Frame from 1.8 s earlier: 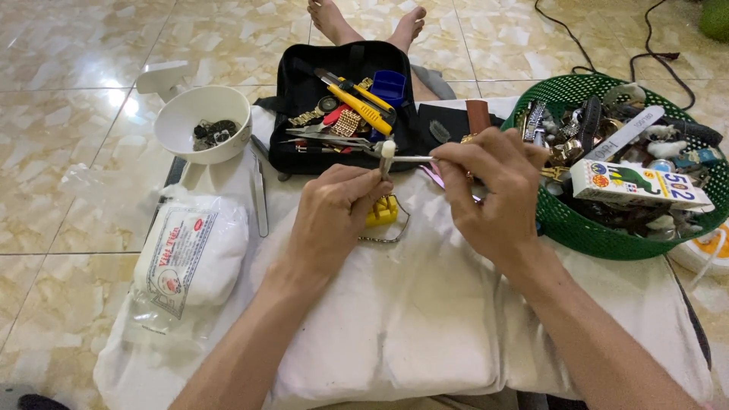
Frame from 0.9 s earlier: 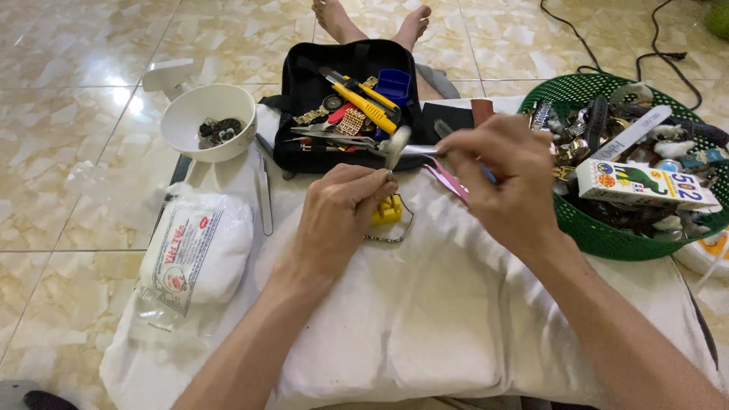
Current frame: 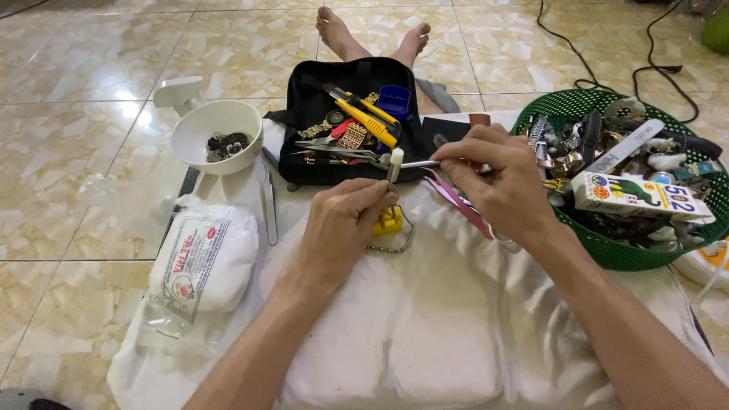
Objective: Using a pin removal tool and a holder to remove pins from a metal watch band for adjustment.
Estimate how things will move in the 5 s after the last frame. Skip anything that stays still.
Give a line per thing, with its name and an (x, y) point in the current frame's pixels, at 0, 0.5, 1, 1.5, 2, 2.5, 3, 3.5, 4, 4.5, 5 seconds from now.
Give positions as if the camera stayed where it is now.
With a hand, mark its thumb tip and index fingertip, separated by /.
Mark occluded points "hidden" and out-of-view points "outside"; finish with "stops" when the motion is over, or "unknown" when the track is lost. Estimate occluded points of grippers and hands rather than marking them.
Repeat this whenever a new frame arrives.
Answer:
small watchmaker's hammer with white tip: (415, 164) (417, 163) (424, 158) (425, 151) (421, 152) (415, 166) (421, 157) (421, 157) (406, 185) (408, 165) (407, 171)
right hand: (445, 161)/(436, 157) (446, 161)/(438, 159) (452, 159)/(446, 156) (454, 151)/(445, 150) (453, 158)/(443, 153) (443, 163)/(436, 157) (452, 162)/(443, 159) (448, 161)/(438, 156) (437, 172)/(426, 170) (441, 157)/(434, 161) (441, 163)/(433, 164)

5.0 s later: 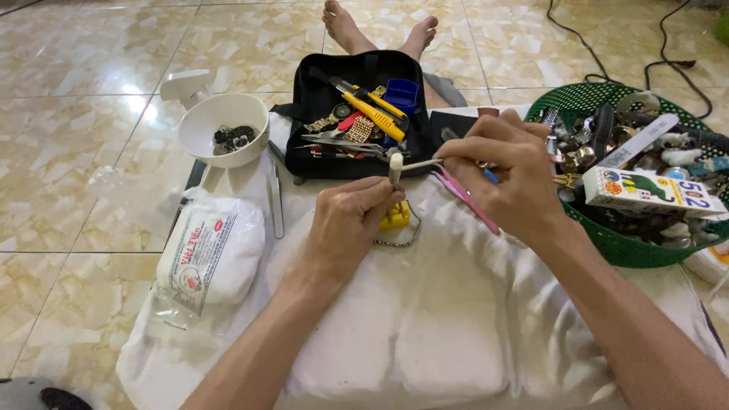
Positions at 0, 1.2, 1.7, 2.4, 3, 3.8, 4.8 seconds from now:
small watchmaker's hammer with white tip: (416, 165) (434, 141) (419, 160) (419, 167) (422, 159) (424, 153) (404, 174)
thin metal pin punch: (395, 187) (400, 185) (400, 183) (400, 187) (401, 183) (398, 188) (370, 166)
left hand: (398, 189)/(407, 184) (401, 187)/(408, 181) (401, 190)/(408, 185) (401, 190)/(410, 182) (403, 191)/(410, 180) (401, 193)/(406, 179) (380, 174)/(378, 165)
right hand: (451, 157)/(443, 158) (472, 146)/(461, 140) (457, 157)/(448, 157) (454, 159)/(447, 156) (460, 160)/(451, 157) (460, 155)/(453, 150) (423, 188)/(420, 185)

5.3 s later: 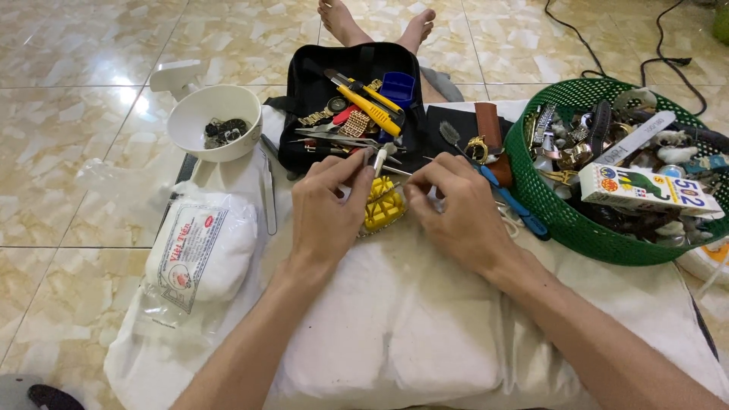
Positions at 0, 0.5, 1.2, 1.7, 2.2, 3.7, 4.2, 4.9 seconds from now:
thin metal pin punch: (368, 156) (355, 194) (380, 154) (374, 164) (365, 159) (353, 204) (362, 162) (358, 153)
silver metal link watch band: (382, 225) (396, 180) (398, 176) (393, 166) (392, 171) (390, 173) (388, 190) (385, 206)
left hand: (369, 169)/(368, 150) (382, 178)/(388, 165) (384, 164)/(392, 150) (377, 168)/(379, 162) (368, 163)/(371, 155) (383, 176)/(379, 173) (359, 166)/(371, 168) (369, 161)/(371, 152)
right hand: (412, 188)/(404, 186) (411, 183)/(403, 176) (406, 188)/(404, 178) (410, 178)/(406, 173) (412, 178)/(407, 173) (408, 183)/(397, 178) (412, 178)/(394, 174) (405, 199)/(403, 194)

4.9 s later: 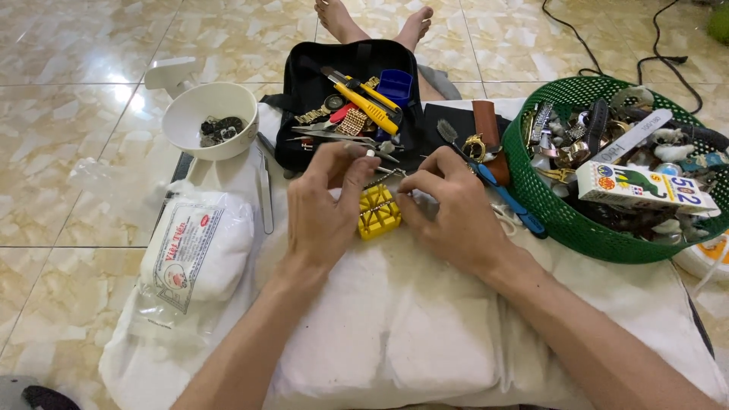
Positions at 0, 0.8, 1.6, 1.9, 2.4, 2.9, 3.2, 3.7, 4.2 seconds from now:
thin metal pin punch: (354, 151) (358, 183) (363, 183) (357, 191) (357, 191) (356, 190) (358, 195) (355, 191) (355, 190)
left hand: (365, 160)/(368, 151) (381, 173)/(384, 174) (381, 173)/(388, 175) (388, 175)/(391, 177) (389, 173)/(393, 174) (390, 173)/(394, 171) (394, 174)/(397, 174) (389, 174)/(393, 175) (390, 172)/(390, 173)
right hand: (402, 198)/(399, 193) (412, 200)/(416, 197) (404, 203)/(402, 200) stops

